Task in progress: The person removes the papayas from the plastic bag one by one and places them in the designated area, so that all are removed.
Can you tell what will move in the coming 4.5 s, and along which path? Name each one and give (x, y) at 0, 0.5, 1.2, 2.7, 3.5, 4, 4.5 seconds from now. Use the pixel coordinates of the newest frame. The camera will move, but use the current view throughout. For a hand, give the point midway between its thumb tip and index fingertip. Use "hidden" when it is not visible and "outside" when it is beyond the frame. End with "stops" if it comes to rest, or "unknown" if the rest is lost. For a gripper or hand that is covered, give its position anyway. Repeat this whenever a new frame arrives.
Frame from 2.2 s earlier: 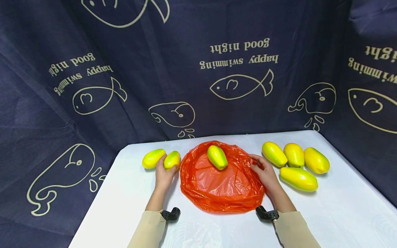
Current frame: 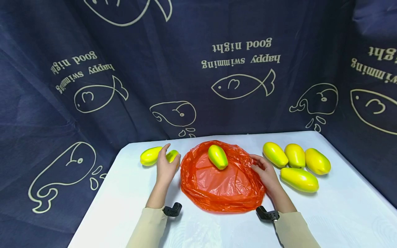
left hand: (174, 150) (184, 146) (198, 144) (215, 150) (218, 155) stops

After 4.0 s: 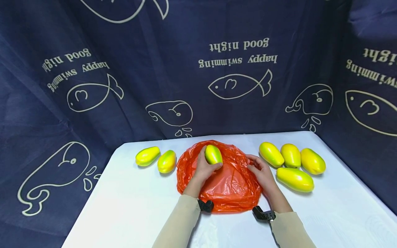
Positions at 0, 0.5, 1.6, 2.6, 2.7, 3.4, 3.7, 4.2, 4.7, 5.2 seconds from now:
yellow-green papaya: (214, 156) (215, 157) (211, 153) (204, 153) (203, 153) (196, 154) (187, 153) (177, 156) (167, 159) (157, 164)
left hand: (214, 155) (216, 156) (211, 151) (203, 152) (202, 151) (195, 152) (186, 151) (176, 156) (165, 158) (155, 163)

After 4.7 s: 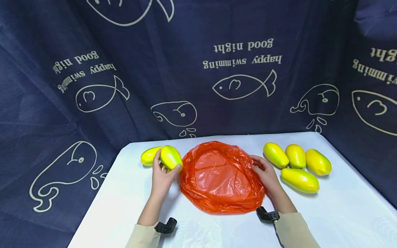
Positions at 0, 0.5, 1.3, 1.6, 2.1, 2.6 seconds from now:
yellow-green papaya: (171, 158) (161, 163) (155, 171) (155, 172) (157, 175) (158, 176)
left hand: (169, 158) (159, 162) (152, 170) (153, 172) (155, 173) (156, 174)

